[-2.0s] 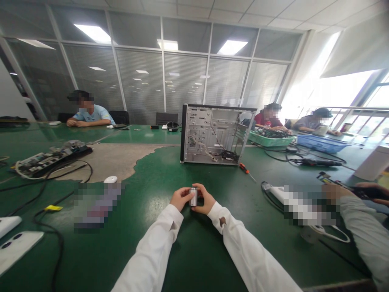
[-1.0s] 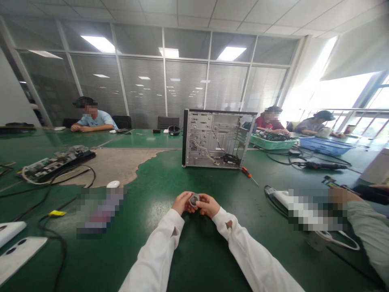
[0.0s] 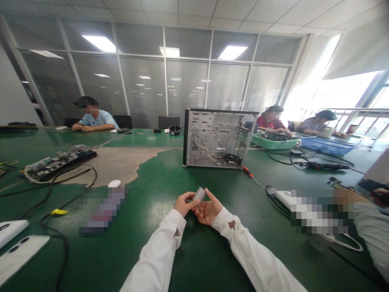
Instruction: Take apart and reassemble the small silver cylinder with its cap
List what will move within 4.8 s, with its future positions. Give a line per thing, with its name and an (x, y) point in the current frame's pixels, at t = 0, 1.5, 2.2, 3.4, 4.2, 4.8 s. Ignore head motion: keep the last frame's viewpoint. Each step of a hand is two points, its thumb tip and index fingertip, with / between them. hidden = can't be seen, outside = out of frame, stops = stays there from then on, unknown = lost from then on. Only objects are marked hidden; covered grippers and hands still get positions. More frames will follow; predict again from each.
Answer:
small silver cylinder: (199, 196) (197, 193) (196, 193) (190, 192) (197, 200) (197, 196)
left hand: (200, 201)/(198, 197) (197, 197)/(192, 185) (197, 198)/(194, 186) (193, 198)/(187, 187) (193, 205)/(199, 198) (196, 196)/(195, 194)
right hand: (206, 190)/(196, 204) (207, 189)/(199, 198) (208, 189)/(199, 197) (207, 190)/(202, 190) (194, 207)/(201, 190) (197, 204)/(203, 189)

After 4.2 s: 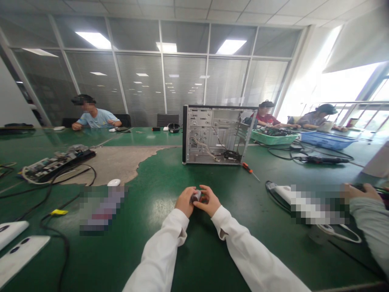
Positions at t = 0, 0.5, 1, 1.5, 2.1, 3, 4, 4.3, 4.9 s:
tiny dark metal cap: hidden hidden hidden hidden hidden hidden (201, 189) (204, 190) (205, 197)
left hand: (193, 202)/(199, 194) (196, 193)/(195, 191) (191, 189)/(194, 189) (195, 191)/(195, 190) (198, 197)/(197, 189) (200, 198)/(200, 190) (202, 206)/(202, 195) (198, 202)/(198, 191) (186, 201)/(189, 187)
right hand: (194, 204)/(200, 187) (197, 201)/(203, 185) (197, 204)/(199, 184) (199, 196)/(199, 184) (199, 199)/(199, 185) (201, 195)/(200, 189) (204, 192)/(202, 190) (206, 192)/(205, 192) (216, 199)/(210, 195)

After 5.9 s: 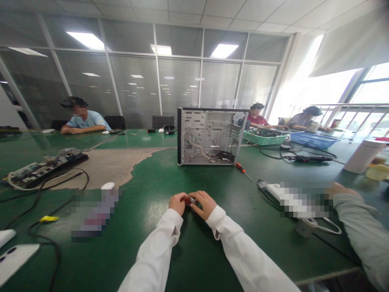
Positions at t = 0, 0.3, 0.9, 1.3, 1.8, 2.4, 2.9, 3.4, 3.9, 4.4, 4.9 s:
small silver cylinder: (193, 200) (225, 208) (266, 210) (285, 212) (285, 212) (285, 212) (285, 212) (285, 212) (285, 212) hidden hidden
small silver cylinder: (305, 228) (305, 228) (305, 228) (305, 228) hidden hidden hidden (302, 223) (190, 196) stops
left hand: (182, 204)/(191, 201) (184, 203)/(192, 200) (184, 202)/(192, 201) (184, 203)/(192, 201) (185, 202)/(193, 201) (186, 201)/(192, 200) (185, 202)/(192, 200) (186, 202)/(193, 201) (187, 202)/(191, 191) (191, 201)/(188, 188) (190, 199)/(189, 191)
right hand: (193, 206)/(189, 196) (223, 210)/(220, 201) (262, 207)/(258, 195) (203, 207)/(195, 198) (271, 196)/(268, 192) (295, 203)/(291, 200) (296, 206)/(291, 198) (293, 220)/(297, 214) (193, 201)/(192, 187) (196, 205)/(193, 183) (195, 207)/(190, 187)

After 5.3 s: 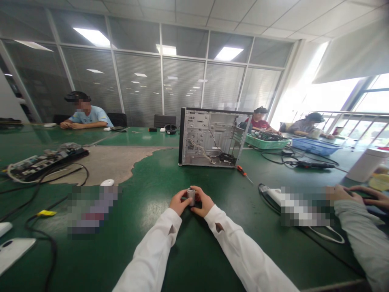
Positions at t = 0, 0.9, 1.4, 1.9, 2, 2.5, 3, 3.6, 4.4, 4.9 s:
left hand: (192, 200)/(191, 191) (189, 193)/(192, 192) (188, 191)/(190, 190) (188, 190)/(191, 192) (188, 190)/(191, 192) (188, 191)/(191, 192) (192, 197)/(192, 193) (194, 200)/(191, 193) stops
right hand: (194, 209)/(192, 188) (192, 210)/(193, 188) (191, 209)/(191, 191) (193, 205)/(191, 194) (193, 204)/(191, 195) (197, 196)/(192, 199) (198, 192)/(191, 201) (197, 191)/(193, 200) (197, 196)/(197, 192) (195, 197)/(196, 191)

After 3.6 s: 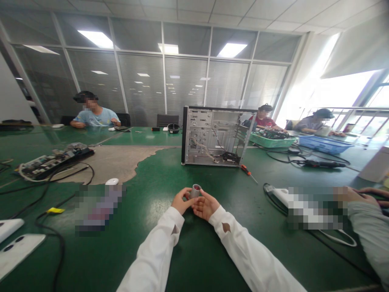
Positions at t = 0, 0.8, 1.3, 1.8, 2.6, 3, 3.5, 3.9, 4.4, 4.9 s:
right hand: (200, 190)/(196, 199) (200, 195)/(200, 191) (198, 196)/(199, 190) (198, 197)/(200, 190) (194, 202)/(198, 192) (200, 203)/(196, 191) (195, 205)/(194, 193) (196, 203)/(195, 192) (197, 202)/(195, 188) (197, 200)/(195, 187)

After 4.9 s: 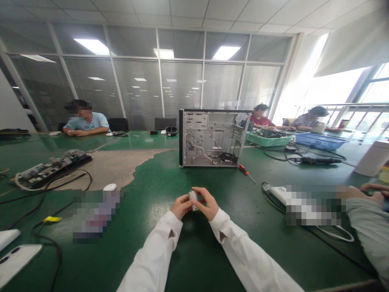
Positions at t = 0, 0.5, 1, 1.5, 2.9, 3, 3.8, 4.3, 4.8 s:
small silver cylinder: (193, 200) (192, 200) (192, 201) (190, 200) (184, 196) (184, 197) (184, 196) (186, 197) (204, 208)
left hand: (195, 201)/(197, 195) (196, 208)/(196, 198) (197, 211)/(196, 200) (195, 207)/(195, 198) (188, 201)/(186, 192) (188, 201)/(186, 193) (187, 202)/(186, 192) (181, 203)/(185, 192) (187, 205)/(190, 193)
right hand: (195, 202)/(193, 190) (196, 200)/(193, 195) (197, 199)/(195, 199) (202, 193)/(200, 192) (208, 202)/(202, 198) (207, 202)/(201, 198) (210, 203)/(201, 197) (202, 201)/(197, 191) (201, 214)/(201, 197)

